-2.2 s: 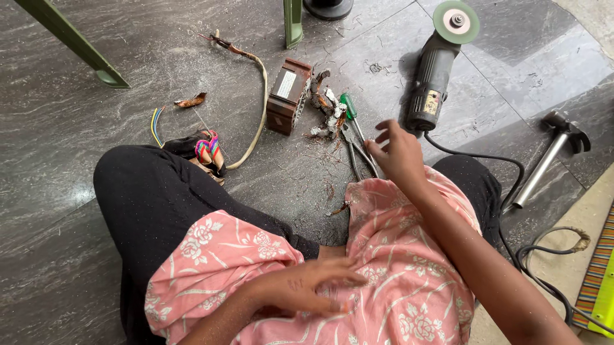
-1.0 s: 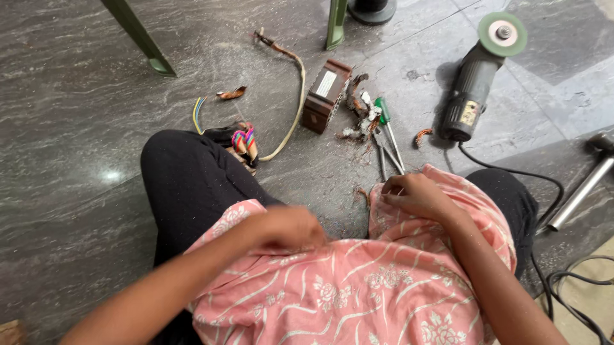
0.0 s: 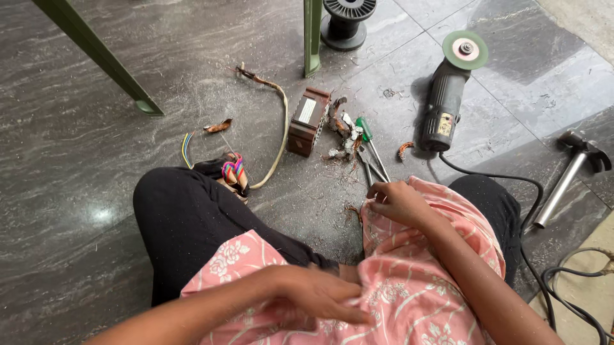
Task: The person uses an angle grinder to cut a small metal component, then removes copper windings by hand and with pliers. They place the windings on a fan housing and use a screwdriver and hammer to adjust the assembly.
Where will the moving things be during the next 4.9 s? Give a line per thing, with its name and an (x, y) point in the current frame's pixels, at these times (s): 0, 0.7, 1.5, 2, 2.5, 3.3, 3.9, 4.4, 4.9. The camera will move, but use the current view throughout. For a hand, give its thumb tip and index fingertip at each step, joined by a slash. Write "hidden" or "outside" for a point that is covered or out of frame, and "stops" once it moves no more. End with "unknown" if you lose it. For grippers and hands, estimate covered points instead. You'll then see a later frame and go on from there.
bundle of copper windings with white insulation: (343, 130) (343, 130) (343, 130) (342, 133) (348, 133) (350, 141) (347, 132) stops
left hand: (362, 315)/(351, 292) (306, 176)/(295, 148) (303, 135)/(293, 128) (319, 152)/(298, 114) (309, 153)/(299, 115) (313, 141)/(299, 113) (321, 101)/(304, 110) stops
right hand: (371, 205)/(372, 196) (366, 180)/(371, 172) (325, 140)/(354, 105) (335, 173)/(340, 137) (330, 156)/(333, 135) (314, 154)/(320, 157) (322, 140)/(325, 153) (330, 133)/(328, 144) (338, 125)/(334, 130)

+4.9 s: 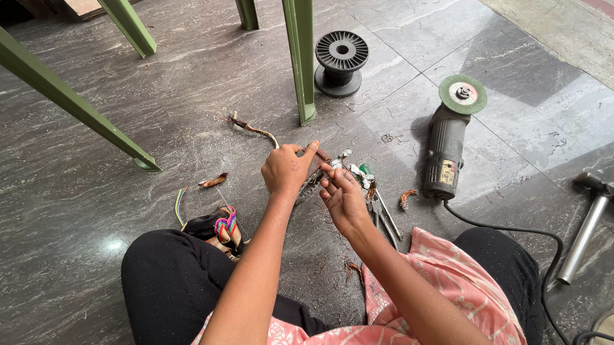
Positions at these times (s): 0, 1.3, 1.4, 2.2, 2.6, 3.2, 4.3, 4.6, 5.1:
bundle of copper windings with white insulation: (351, 172) (343, 171) (343, 171) (345, 172) (344, 176) (340, 173) (334, 184) (332, 179) (341, 169)
right hand: (339, 168)/(335, 173) (365, 158)/(359, 167) (362, 157)/(359, 159) (319, 192)/(329, 164) (324, 183)/(323, 178) (326, 181)/(323, 176) (340, 164)/(334, 172) (354, 164)/(347, 170) (355, 167)/(350, 175)

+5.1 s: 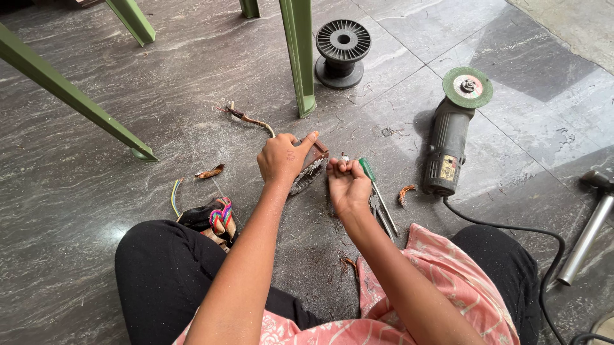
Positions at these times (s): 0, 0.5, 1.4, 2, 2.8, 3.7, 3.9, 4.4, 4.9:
brown metal motor stator with white label: (309, 164) (307, 151) (308, 156) (305, 169) stops
bundle of copper windings with white insulation: (342, 162) (345, 175) (345, 175) (344, 172) (344, 182) (371, 156) (373, 159) (366, 161) (371, 159)
left hand: (317, 134)/(297, 151) (307, 121)/(290, 140) (312, 124)/(291, 133) (309, 142)/(292, 153) (308, 142)/(293, 165) stops
right hand: (357, 160)/(351, 168) (331, 183)/(336, 191) (360, 185)/(353, 180) (355, 190)/(343, 159) (348, 199)/(338, 173) (403, 131)/(374, 135) (388, 132)/(367, 139) (382, 140)/(364, 142) (386, 137)/(368, 138)

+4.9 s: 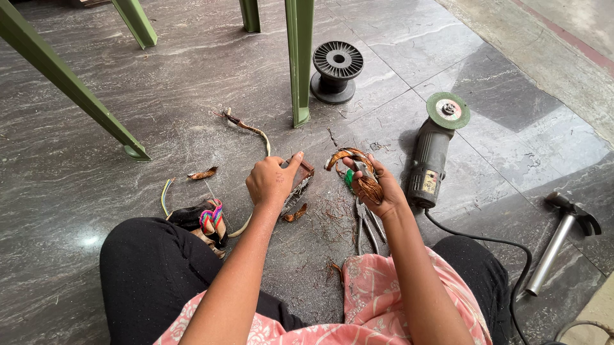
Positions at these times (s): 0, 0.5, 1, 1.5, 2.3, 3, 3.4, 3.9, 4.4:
bundle of copper windings with white insulation: (358, 173) (344, 147) (348, 141) (350, 144) (343, 147) stops
small curved piece of copper winding: (295, 214) (295, 214) (295, 214) (295, 214) (295, 214) (295, 214) (295, 214) (302, 239) (325, 152)
right hand: (372, 154)/(355, 154) (341, 154)/(343, 130) (383, 157)/(375, 139) (384, 154)/(379, 138) (383, 145)/(383, 145) (377, 174)/(380, 158) (347, 180)/(345, 168) (311, 239)/(311, 232) (344, 186)/(350, 169)

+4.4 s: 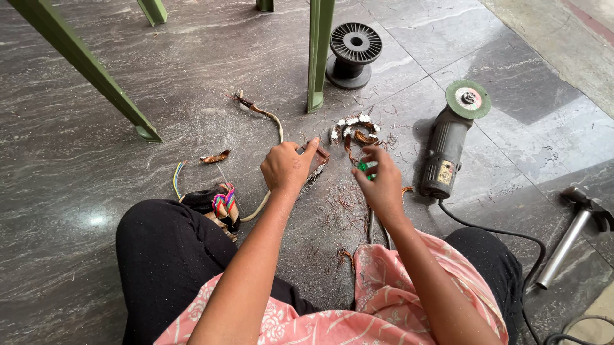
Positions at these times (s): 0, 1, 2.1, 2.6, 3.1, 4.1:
right hand: (354, 172)/(362, 156) (295, 210)/(303, 209) (299, 205)/(300, 203) (295, 209)/(293, 210) (292, 210)/(292, 213) (302, 207)/(300, 210)

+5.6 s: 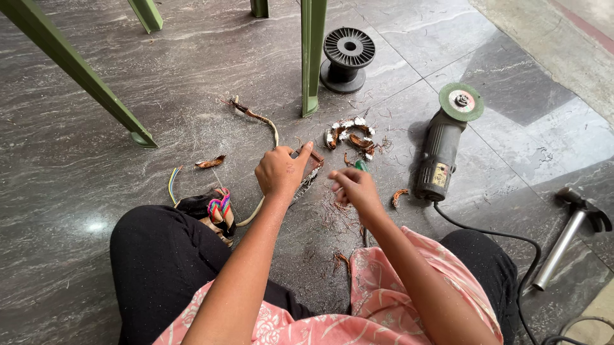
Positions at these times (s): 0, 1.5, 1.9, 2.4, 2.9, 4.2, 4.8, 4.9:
brown metal motor stator with white label: (308, 171) (300, 182) (299, 174) (296, 173) (302, 181) (305, 171) (290, 167) (287, 167)
green-handled screwdriver: (362, 168) (371, 188) (395, 152) (400, 164) (380, 82) (387, 167) (400, 229) (394, 229)
black plastic spool: (346, 58) (346, 58) (346, 58) (346, 58) (346, 58) (371, 149) (348, 186) (343, 189)
left hand: (311, 145)/(291, 156) (321, 161)/(306, 166) (317, 160)/(287, 160) (313, 172)/(282, 164) (318, 189)/(290, 171) (321, 178)/(292, 168) (308, 161)/(278, 161) (305, 162)/(274, 162)
right hand: (333, 173)/(329, 177) (363, 186)/(375, 182) (385, 149)/(401, 148) (390, 149)/(394, 147) (369, 87)/(372, 73) (396, 181)/(392, 162) (388, 192)/(400, 192) (383, 193)/(394, 192)

